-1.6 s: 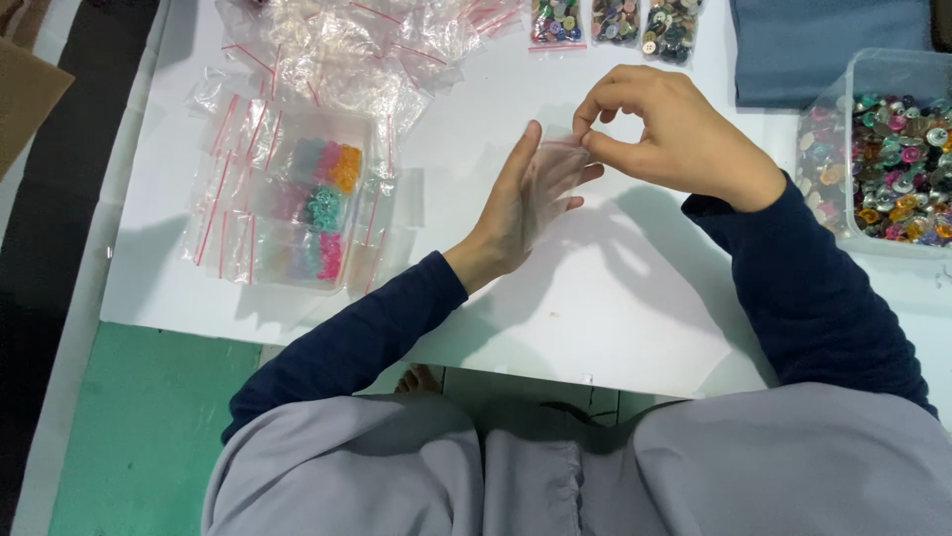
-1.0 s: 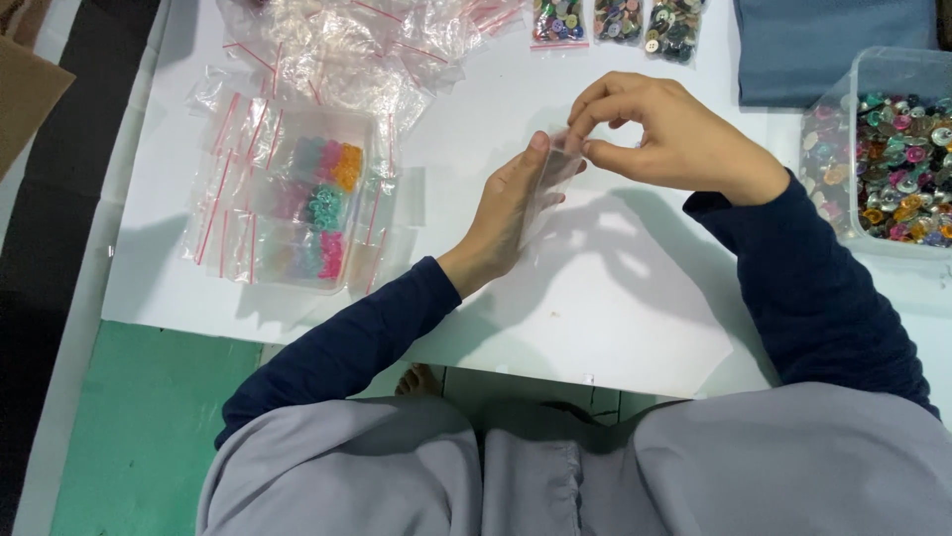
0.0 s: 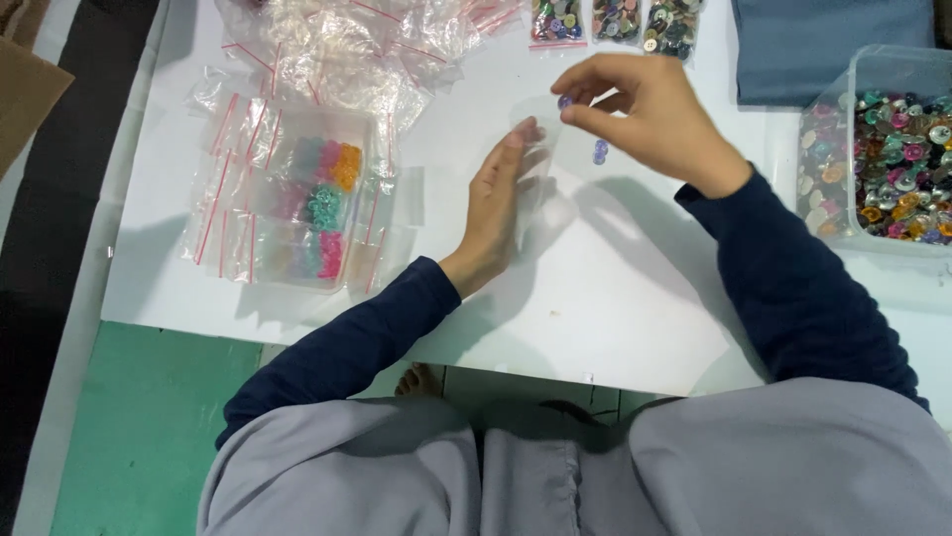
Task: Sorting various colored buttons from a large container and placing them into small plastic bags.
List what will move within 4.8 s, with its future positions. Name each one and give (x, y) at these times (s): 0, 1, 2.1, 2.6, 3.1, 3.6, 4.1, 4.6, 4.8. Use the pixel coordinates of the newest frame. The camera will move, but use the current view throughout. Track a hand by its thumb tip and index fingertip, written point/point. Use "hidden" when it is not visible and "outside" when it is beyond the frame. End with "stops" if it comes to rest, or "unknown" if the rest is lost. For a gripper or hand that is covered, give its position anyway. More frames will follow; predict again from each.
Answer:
small clear zip bag: (533, 171) (547, 168) (559, 164) (556, 167) (616, 201) (576, 172) (598, 187) (605, 173) (613, 170)
pair of purple buttons: (565, 103) (540, 207) (558, 203) (552, 206) hidden hidden hidden hidden hidden
purple button: hidden hidden (582, 273) (589, 188) hidden hidden hidden hidden hidden
pair of purple buttons: hidden hidden hidden (645, 151) (638, 152) (632, 153) (619, 123) hidden hidden
left hand: (513, 138)/(535, 121) (526, 131)/(550, 116) (529, 125)/(552, 110) (523, 120)/(553, 113) (618, 158)/(644, 184) (549, 126)/(589, 121) (585, 140)/(622, 146) (589, 123)/(628, 126) (595, 120)/(634, 124)
right hand: (562, 110)/(554, 95) (590, 155)/(591, 148) (622, 233)/(607, 172) (590, 195)/(597, 194) (622, 102)/(621, 111) (639, 157)/(631, 159) (610, 129)/(613, 117) (675, 155)/(682, 122) (681, 156)/(677, 154)

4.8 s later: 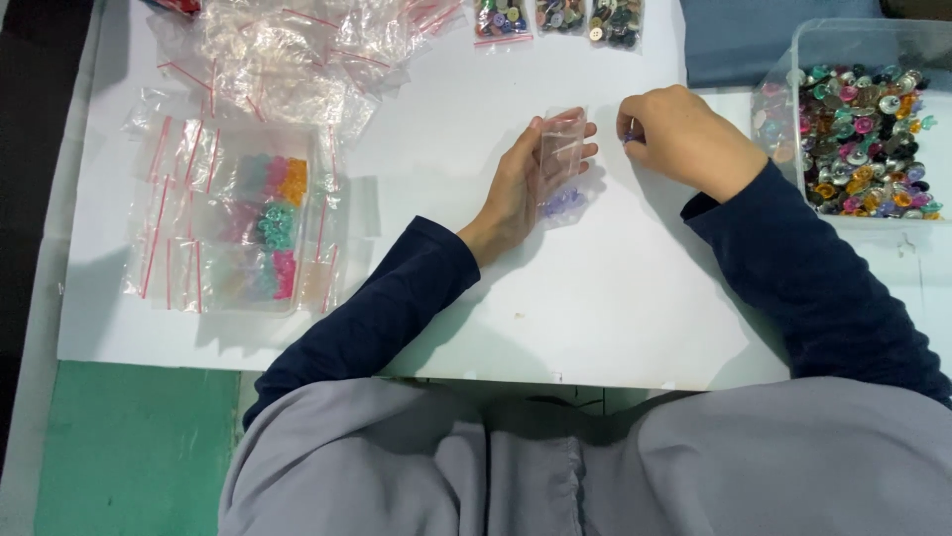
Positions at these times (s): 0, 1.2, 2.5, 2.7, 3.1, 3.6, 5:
small clear zip bag: (564, 164) (569, 170) (591, 99) (590, 104) (602, 94) (597, 93) (623, 92)
left hand: (538, 115)/(582, 115) (555, 122)/(593, 120) (554, 114)/(569, 101) (563, 117)/(572, 114) (570, 126)/(569, 106) (597, 149)/(593, 146) (595, 148)/(591, 148)
right hand: (635, 143)/(632, 141) (652, 137)/(647, 137) (593, 106)/(599, 116) (600, 112)/(605, 108) (601, 116)/(606, 111) (601, 125)/(607, 112) (600, 130)/(600, 110)

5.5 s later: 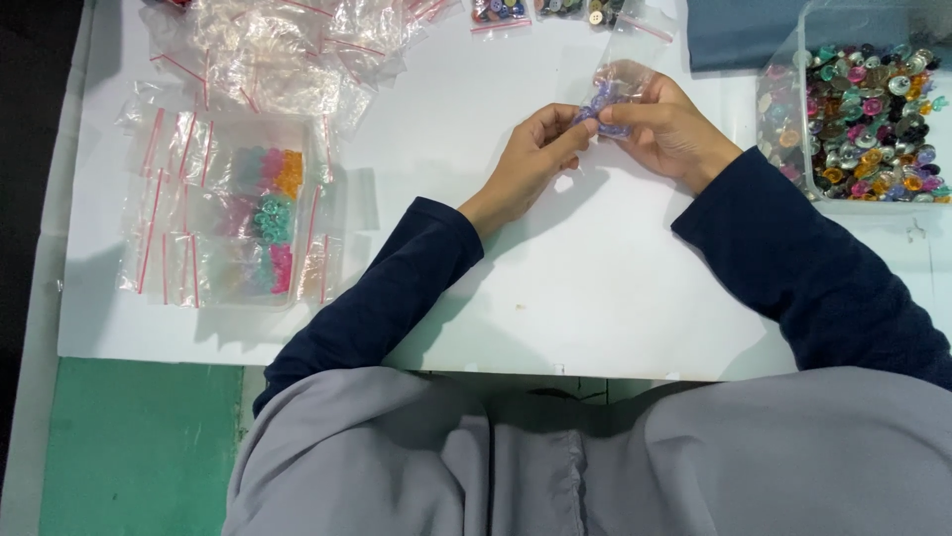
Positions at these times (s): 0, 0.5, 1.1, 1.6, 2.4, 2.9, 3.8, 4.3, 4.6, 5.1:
small clear zip bag: (625, 77) (624, 75) (620, 74) (622, 78) (618, 82) (616, 80) (610, 74) (596, 72) (594, 72) (581, 79)
left hand: (591, 125)/(591, 127) (579, 116)/(585, 117) (578, 111)/(586, 107) (577, 110)/(590, 117) (593, 127)/(596, 124) (591, 125)/(589, 123) (586, 118)/(590, 106) (577, 107)/(588, 96) (579, 108)/(589, 98) (577, 112)/(572, 104)
right hand: (597, 115)/(604, 99) (596, 120)/(592, 99) (609, 104)/(606, 91) (608, 99)/(605, 99) (604, 102)/(605, 101) (603, 103)/(605, 104) (604, 95)/(610, 100) (603, 100)/(605, 96) stops

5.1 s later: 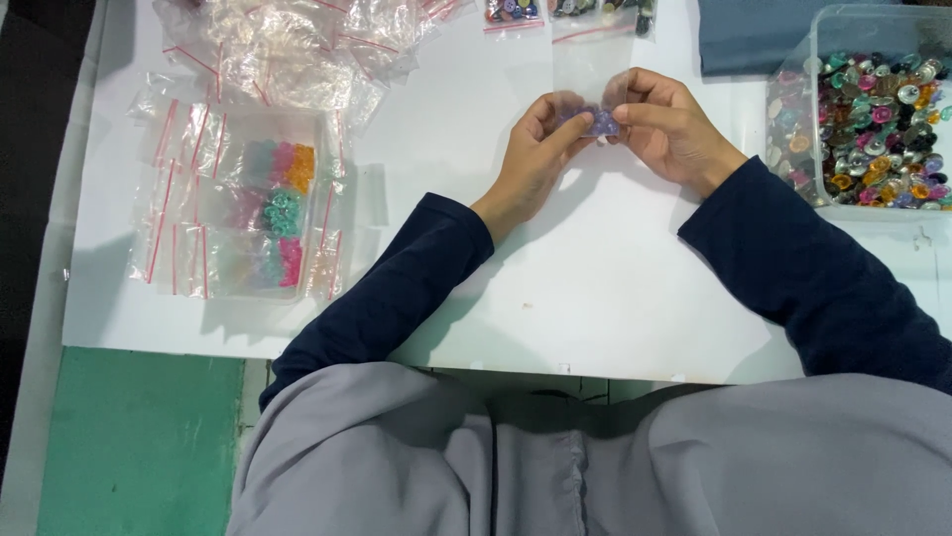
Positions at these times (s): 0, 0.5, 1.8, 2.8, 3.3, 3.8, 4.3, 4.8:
small clear zip bag: (592, 82) (598, 79) (599, 92) (380, 209) (174, 211) (190, 222) (236, 221) (224, 210)
left hand: (587, 115)/(581, 107) (585, 112)/(582, 107) (573, 98)/(583, 102) (350, 191)/(365, 205) (149, 188)/(165, 206) (197, 203)/(178, 237) (236, 220)/(212, 252) (195, 205)/(206, 234)
right hand: (613, 111)/(614, 102) (613, 110)/(611, 106) (600, 121)/(602, 117) (410, 165)/(417, 190) (178, 139)/(202, 149) (163, 159)/(182, 165) (230, 186)/(217, 165) (286, 183)/(265, 163)

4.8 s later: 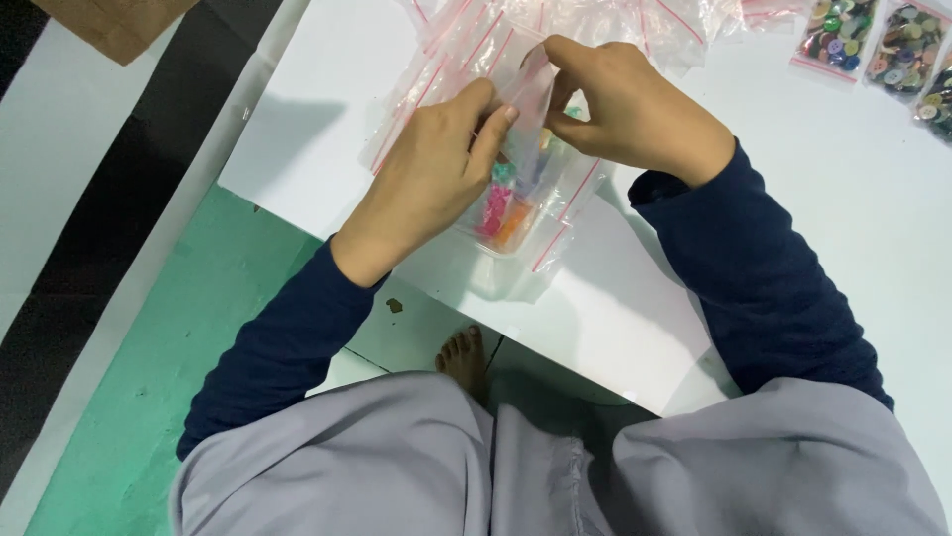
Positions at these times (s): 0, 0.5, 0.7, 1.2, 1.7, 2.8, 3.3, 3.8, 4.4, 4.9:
small clear zip bag: (521, 127) (504, 147) (506, 148) (532, 164) (531, 161) (493, 128) stops
left hand: (509, 110)/(490, 143) (473, 127)/(439, 153) (475, 126)/(447, 156) (488, 156)/(510, 159) (518, 191)/(502, 155) (673, 182)/(683, 183) (737, 266)/(758, 250) outside outside outside
right hand: (553, 119)/(558, 93) (545, 116)/(532, 87) (541, 131)/(534, 116) (539, 127)/(532, 129) (546, 131)/(545, 113) (731, 145)/(723, 123) (847, 302)/(864, 265) outside outside outside

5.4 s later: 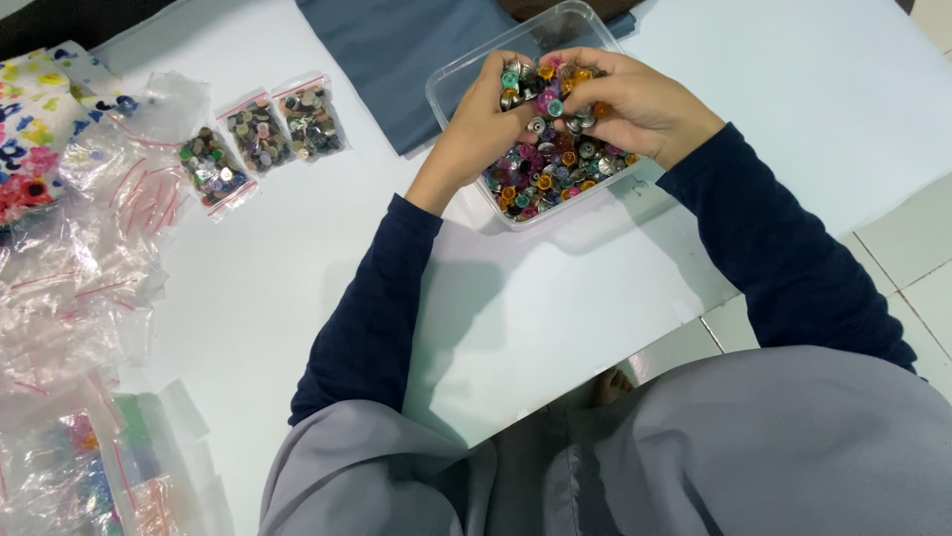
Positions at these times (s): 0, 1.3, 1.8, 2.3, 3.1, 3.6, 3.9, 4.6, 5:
orange button: hidden (551, 68) (556, 72) (555, 71) (554, 68) (485, 127) (449, 157) (378, 217) (387, 219)
left hand: (531, 105)/(532, 72) (528, 95)/(525, 65) (538, 87)/(532, 58) (545, 79)/(543, 83) (521, 67)/(525, 69) (514, 66)/(523, 62) (427, 84)/(421, 60) (376, 234)/(361, 223) (372, 243)/(362, 233)
right hand: (562, 107)/(539, 65) (564, 84)/(541, 59) (561, 73)/(552, 68) (558, 68)/(548, 70) (560, 62)/(542, 71) (538, 84)/(534, 94) (530, 108)/(537, 95) (376, 222)/(377, 211) (381, 224)/(389, 216)

